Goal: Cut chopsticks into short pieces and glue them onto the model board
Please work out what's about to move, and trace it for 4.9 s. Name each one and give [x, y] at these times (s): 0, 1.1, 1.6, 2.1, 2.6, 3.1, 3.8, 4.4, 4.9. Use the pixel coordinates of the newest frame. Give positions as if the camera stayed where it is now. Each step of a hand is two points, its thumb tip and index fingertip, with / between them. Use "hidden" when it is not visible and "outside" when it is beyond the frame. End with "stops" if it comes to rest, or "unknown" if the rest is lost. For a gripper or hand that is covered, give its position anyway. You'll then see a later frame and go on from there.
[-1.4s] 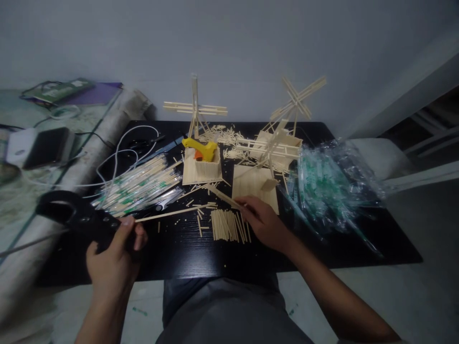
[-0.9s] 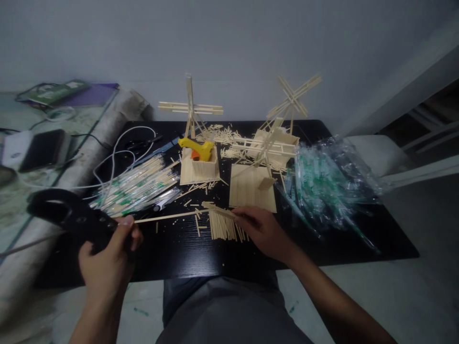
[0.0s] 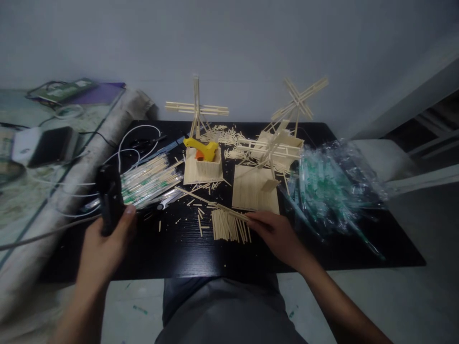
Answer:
black pipe cutter: [110, 199] [159, 206] [164, 208] [174, 214] [193, 230] [202, 234] [208, 235] [208, 231] [207, 230]
round wooden chopstick: [204, 201] [211, 208] [212, 209] [215, 204] [200, 201] [205, 207] stops
flat wooden measuring stick: [235, 214] [233, 217] [233, 216] [232, 213] [226, 216] stops
left hand: [144, 206]/[134, 222] [174, 216]/[168, 227] [176, 219]/[171, 228] [181, 219]/[177, 229] [195, 235]/[196, 227] [197, 243]/[206, 223] [196, 251]/[211, 227] [200, 244]/[206, 237] unknown
right hand: [244, 220]/[238, 218] [243, 222]/[237, 220] [242, 220]/[237, 221] [241, 218]/[236, 219] [234, 223]/[225, 221] [234, 225]/[224, 219] [237, 226]/[227, 225] [234, 224]/[230, 232] [234, 225]/[236, 241]

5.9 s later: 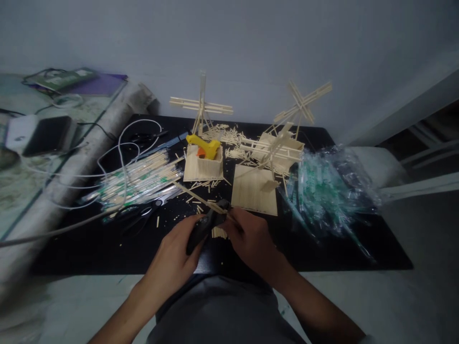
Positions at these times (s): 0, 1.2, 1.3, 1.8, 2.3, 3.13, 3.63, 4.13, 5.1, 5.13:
black pipe cutter: [204, 226] [186, 210] [188, 217] [199, 227] [205, 234] [204, 230] [204, 231] [207, 231] [204, 243] [204, 243]
round wooden chopstick: [201, 199] [197, 192] [198, 186] [210, 199] [221, 216] [218, 211] [215, 209] [214, 208] [212, 222] [211, 221]
flat wooden measuring stick: [224, 212] [236, 192] [236, 192] [252, 201] stops
left hand: [201, 235]/[207, 218] [192, 212]/[190, 204] [197, 220]/[191, 213] [202, 227]/[188, 239] [205, 234]/[187, 248] [203, 231]/[187, 243] [203, 234]/[192, 240] [203, 235]/[194, 241] [179, 248]/[201, 233] [179, 248]/[201, 234]
right hand: [219, 218]/[227, 232] [249, 202]/[235, 192] [247, 201]/[235, 193] [224, 228]/[219, 209] [224, 237]/[212, 220] [221, 234]/[224, 219] [222, 229]/[225, 240] [217, 231]/[229, 242] [208, 265]/[223, 251] [207, 265]/[223, 251]

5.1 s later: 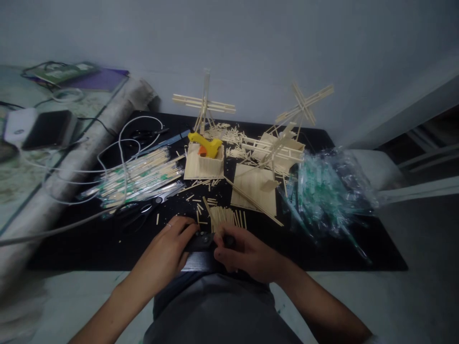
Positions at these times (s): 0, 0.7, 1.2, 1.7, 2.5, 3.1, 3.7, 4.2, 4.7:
black pipe cutter: [203, 241] [201, 239] [202, 229] [202, 225] [200, 232] [198, 237] [201, 235] [197, 236] [180, 200]
round wooden chopstick: [211, 219] [213, 212] [209, 207] [210, 205] [201, 201] [201, 209] [214, 219] [225, 236] [209, 251]
left hand: [178, 246]/[201, 232] [199, 242]/[191, 244] [198, 238]/[198, 232] [197, 237]/[196, 224] [200, 236]/[189, 242] [198, 244]/[193, 235] [198, 239]/[188, 245] [199, 238]/[183, 248] [197, 215]/[194, 216]
right hand: [207, 262]/[223, 249] [228, 225]/[208, 219] [216, 226]/[218, 233] [219, 226]/[222, 236] [217, 229]/[223, 246] [221, 241]/[220, 252] [219, 245]/[217, 219] [220, 248]/[215, 231] [212, 273]/[205, 263]

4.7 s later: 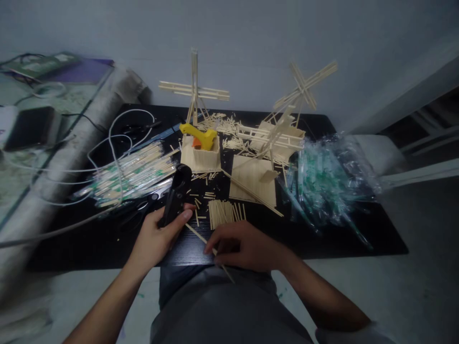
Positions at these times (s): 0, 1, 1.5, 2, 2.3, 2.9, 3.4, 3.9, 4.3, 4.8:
black pipe cutter: [176, 196] [165, 200] [164, 202] [146, 198] [143, 197] [145, 191] [153, 190] [150, 190] [157, 198] [186, 210]
round wooden chopstick: [208, 246] [187, 221] [188, 222] [187, 212] [186, 208] [193, 210] [197, 213] [203, 206] [210, 205] [219, 208]
flat wooden measuring stick: [251, 193] [251, 193] [238, 185] [225, 208] [224, 211] [221, 218] [219, 221] [218, 215] [223, 214] [223, 214]
left hand: [194, 210]/[192, 211] [187, 211]/[178, 225] [188, 211]/[178, 223] [175, 202]/[167, 220] [170, 201]/[164, 214] [170, 198]/[163, 207] [174, 198]/[164, 211] [167, 200]/[162, 209] [170, 208]/[164, 218] [183, 216]/[176, 225]
right hand: [212, 267]/[204, 258] [230, 203]/[230, 199] [249, 192]/[244, 190] [235, 215]/[232, 212] [233, 218]/[230, 214] [233, 224]/[230, 222] [232, 228]/[230, 228] [231, 223]/[229, 224] [232, 221]/[231, 222] [231, 218]/[233, 221]

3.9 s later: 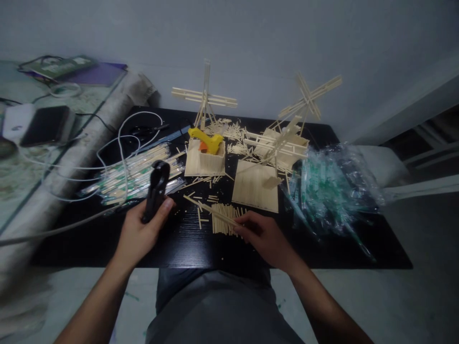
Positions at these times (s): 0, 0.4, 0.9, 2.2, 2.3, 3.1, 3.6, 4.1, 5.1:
black pipe cutter: [156, 190] [162, 199] [189, 212] [188, 215] [176, 210] [168, 202] [172, 200] [162, 196] [191, 228]
round wooden chopstick: [206, 208] [213, 208] [222, 212] [225, 212] [223, 211] [205, 226] [206, 227] [212, 219] [216, 216]
flat wooden measuring stick: [224, 218] [229, 217] [230, 217] [231, 218] [229, 217] [212, 233] [214, 232] [218, 224] [227, 223]
left hand: [172, 201]/[166, 210] [174, 209]/[167, 219] [186, 217]/[179, 227] [191, 220]/[185, 232] [190, 219]/[183, 232] [191, 212]/[194, 211] [194, 217]/[194, 214] [185, 207]/[193, 207] [195, 234]/[202, 211]
right hand: [233, 227]/[231, 228] [235, 225]/[233, 226] [234, 222]/[235, 225] [231, 222]/[235, 227] [230, 222]/[234, 227] [213, 240]/[219, 243] [217, 240]/[216, 240] [219, 233]/[224, 236] [226, 227]/[218, 231]

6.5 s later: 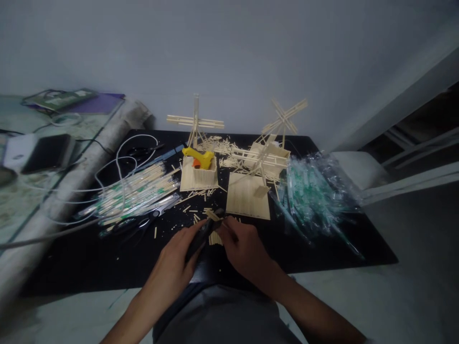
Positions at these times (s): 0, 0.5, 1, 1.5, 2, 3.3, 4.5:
black pipe cutter: [202, 235] [201, 235] [199, 232] [170, 220] [171, 209] [193, 233] [195, 233]
round wooden chopstick: [214, 217] [212, 216] [211, 215] [194, 200] [198, 200] [213, 223] [220, 237]
flat wooden measuring stick: [219, 221] [216, 219] [215, 218] [222, 217] [238, 200] [251, 213] [251, 213]
left hand: [201, 242]/[208, 222] [199, 239]/[207, 218] [197, 238]/[206, 217] [172, 222]/[173, 207] [178, 216]/[172, 204] [192, 235]/[181, 245] [192, 236]/[183, 236]
right hand: [216, 225]/[217, 238] [215, 223]/[221, 239] [214, 222]/[219, 237] [219, 219]/[230, 239] [247, 209]/[236, 204] [217, 231]/[214, 241] [217, 232]/[212, 235]

